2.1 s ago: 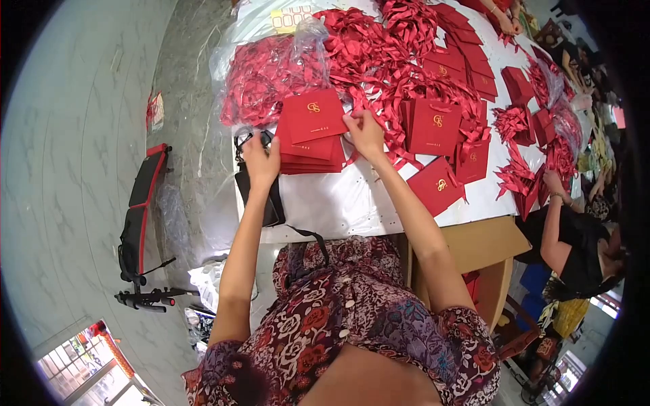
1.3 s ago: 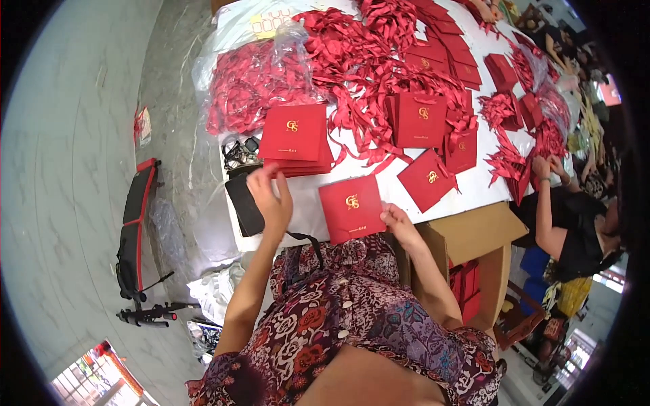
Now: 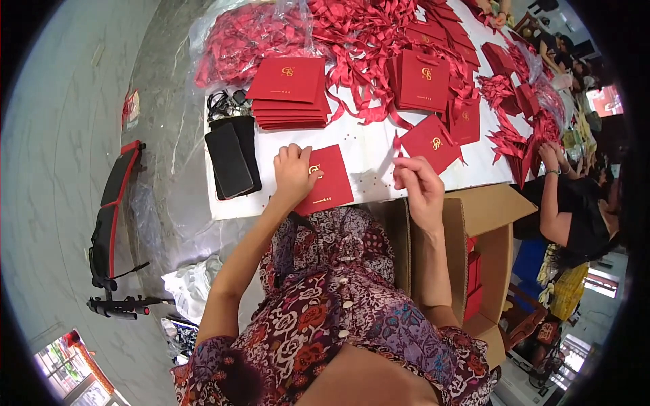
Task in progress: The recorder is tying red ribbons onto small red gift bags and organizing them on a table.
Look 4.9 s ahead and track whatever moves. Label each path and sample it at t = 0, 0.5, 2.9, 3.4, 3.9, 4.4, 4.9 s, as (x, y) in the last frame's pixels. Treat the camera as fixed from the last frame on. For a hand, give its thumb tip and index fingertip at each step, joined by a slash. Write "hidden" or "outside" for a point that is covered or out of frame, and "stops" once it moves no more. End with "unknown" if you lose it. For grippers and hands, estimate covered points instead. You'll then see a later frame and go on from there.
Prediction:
red gift bag with gold logo: (322, 180) (325, 181) (311, 206) (325, 188) (326, 189) (325, 189) (331, 192)
red satin ribbon: (397, 154) (390, 169) (338, 173) (344, 158) (343, 172) (333, 152) (340, 153)
left hand: (319, 172)/(311, 149) (320, 169)/(318, 152) (320, 173)/(316, 168) (331, 160)/(328, 153) (341, 159)/(346, 160) (312, 177)/(309, 153) (316, 171)/(318, 161)
right hand: (403, 170)/(398, 164) (335, 161)/(340, 156) (363, 160)/(347, 157) (363, 154)/(364, 154) (354, 159)/(351, 153) (353, 159)/(351, 157) (332, 171)/(338, 169)

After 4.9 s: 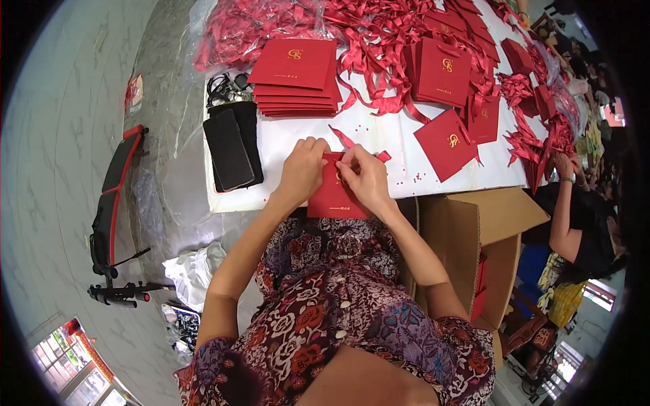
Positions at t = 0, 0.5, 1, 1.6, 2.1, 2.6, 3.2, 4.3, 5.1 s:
red gift bag with gold logo: (338, 186) (348, 180) (349, 179) (341, 190) (340, 184) (343, 184) (345, 188) (339, 170) (347, 179)
red satin ribbon: (350, 145) (356, 137) (356, 134) (366, 185) (349, 161) (345, 151) (350, 161) (377, 129) (367, 120)
left hand: (323, 163)/(325, 153) (327, 161)/(330, 156) (328, 158)/(332, 154) (337, 172)/(339, 163) (328, 158)/(327, 153) (334, 137)/(327, 131) (345, 138)/(341, 137) (327, 189)/(325, 170) (349, 216)/(360, 184)
right hand: (340, 164)/(347, 162) (342, 165)/(351, 164) (337, 161)/(346, 156) (344, 161)/(343, 166) (354, 127)/(355, 131) (341, 123)/(351, 124) (350, 133)/(348, 132) (391, 102)/(388, 103) (411, 113)/(412, 110)

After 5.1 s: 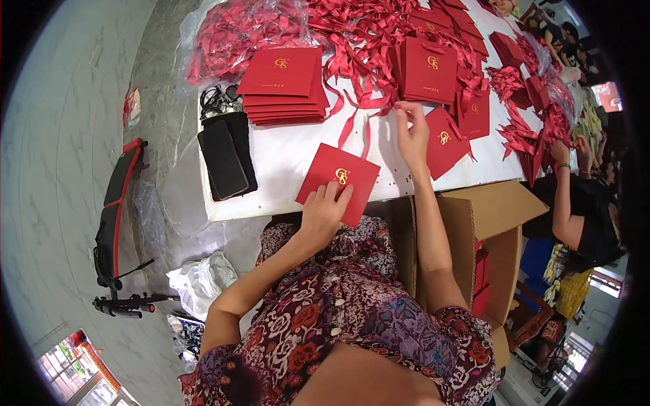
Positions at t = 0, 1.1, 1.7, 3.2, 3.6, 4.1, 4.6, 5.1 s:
red gift bag with gold logo: (339, 184) (331, 192) (325, 190) (322, 182) (321, 185) (321, 185) (325, 190) (331, 189)
red satin ribbon: (354, 124) (330, 138) (328, 137) (332, 133) (329, 134) (329, 134) (338, 137) (338, 137)
red satin ribbon: (386, 105) (374, 222) (340, 166) (350, 158) (326, 166) (338, 151) (354, 147) (347, 148)
left hand: (343, 220)/(351, 188) (341, 174)/(344, 161) (334, 170)/(338, 156) (333, 147)/(329, 141) (322, 143)/(334, 151) (337, 167)/(337, 163) (313, 172)/(315, 156) (317, 167)/(318, 161)
right hand: (397, 113)/(398, 111) (353, 171)/(357, 167) (345, 165)/(350, 165) (365, 160)/(364, 155) (337, 190)/(335, 185) (341, 147)/(339, 143) (325, 168)/(330, 165) (328, 171)/(334, 170)

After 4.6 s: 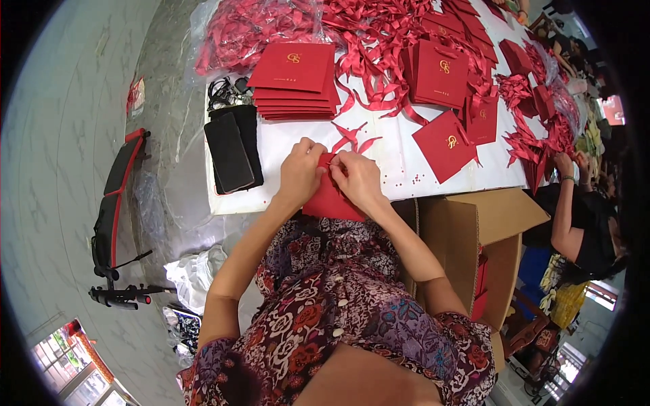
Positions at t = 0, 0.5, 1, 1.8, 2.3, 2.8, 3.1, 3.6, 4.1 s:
red satin ribbon: (347, 135) (347, 135) (342, 135) (346, 143) (344, 141) (334, 146) (338, 145) (343, 150) (346, 144)
red satin ribbon: (364, 146) (356, 146) (351, 145) (338, 195) (345, 191) (341, 180) (339, 181) (342, 187) (349, 182)
left hand: (320, 169)/(323, 152) (325, 164)/(326, 158) (323, 163)/(327, 158) (334, 175)/(331, 167) (336, 171)/(335, 165) (322, 165)/(317, 160) (327, 147)/(319, 141) (333, 148)/(331, 144) (331, 151)/(327, 137)
right hand: (333, 165)/(338, 163) (336, 168)/(342, 168) (336, 170)/(341, 170) (340, 161)/(342, 163) (334, 162)/(331, 166) (353, 128)/(354, 128) (360, 143)/(370, 146) (353, 141)/(357, 141) (356, 136)/(352, 136)

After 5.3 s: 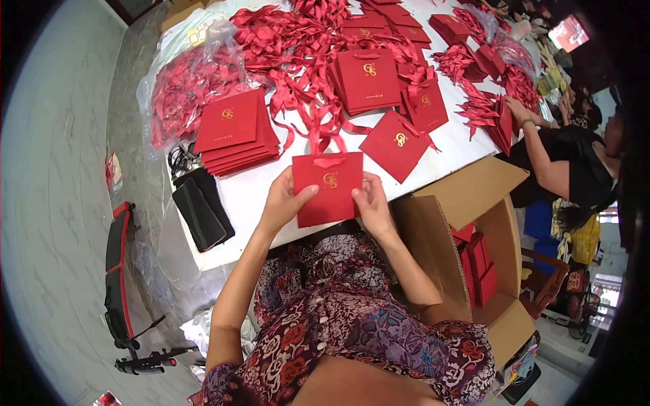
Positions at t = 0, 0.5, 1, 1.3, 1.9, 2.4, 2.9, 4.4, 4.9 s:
red gift bag with gold logo: (328, 188) (391, 144) (388, 148) (392, 152) (387, 148) stops
red gift bag with gold logo: (227, 120) (227, 120) (227, 120) (227, 120) (227, 120) (227, 120) (226, 122) (295, 204) (295, 204)
red gift bag with gold logo: (394, 146) (394, 146) (394, 146) (364, 144) (356, 155) stops
red satin ribbon: (327, 154) (409, 125) (407, 127) (405, 130) (387, 117) stops
red satin ribbon: (328, 138) (418, 118) (416, 120) (414, 122) (389, 105) stops
red satin ribbon: hidden hidden hidden hidden (311, 123) (299, 150) (303, 147) (307, 177) (321, 200)
red satin ribbon: (350, 128) (350, 128) (350, 128) (341, 121) (337, 141) (307, 164) stops
left hand: (317, 188)/(313, 169) (311, 196)/(309, 184) (334, 157)/(339, 140) (345, 137)/(355, 124) (313, 146)/(313, 138) (294, 176)/(292, 160) (252, 166)/(242, 142) (321, 201)/(325, 194) (316, 200)/(312, 191)
right hand: (355, 187)/(358, 172) (399, 162)/(426, 155) (396, 161)/(423, 152) (401, 168)/(425, 153) (402, 147)/(416, 134) (371, 159)/(369, 148) (320, 177)/(313, 163) (324, 188)/(325, 188) (326, 204)/(322, 199)

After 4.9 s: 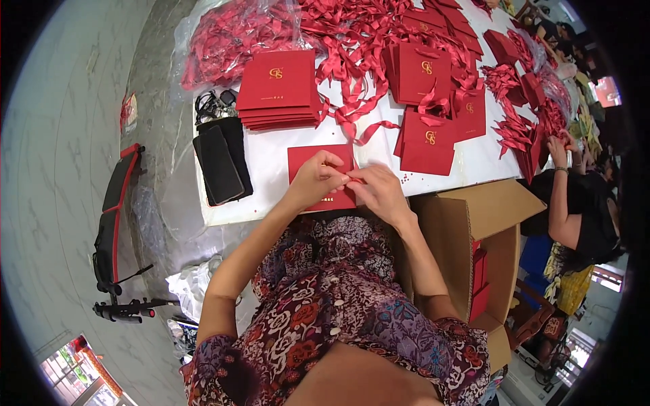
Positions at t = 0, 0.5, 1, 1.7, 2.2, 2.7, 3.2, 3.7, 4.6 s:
red satin ribbon: (353, 177) (361, 169) (350, 166) (361, 189) (364, 204) (359, 218) (363, 186) (342, 177) (341, 165)
left hand: (344, 176)/(341, 166) (329, 171)/(326, 146) (331, 167)/(331, 154) (333, 176)/(338, 169) (337, 174)/(340, 168) (332, 170)/(332, 162) (322, 163)/(317, 154) (341, 169)/(345, 173) (323, 175)/(319, 154)
right hand: (355, 182)/(352, 176) (349, 165)/(351, 161) (340, 162)/(347, 161) (345, 169)/(342, 169) (340, 164)/(340, 164) (342, 174)/(341, 158) (366, 172)/(376, 169) (345, 186)/(348, 181) (346, 166)/(343, 159)

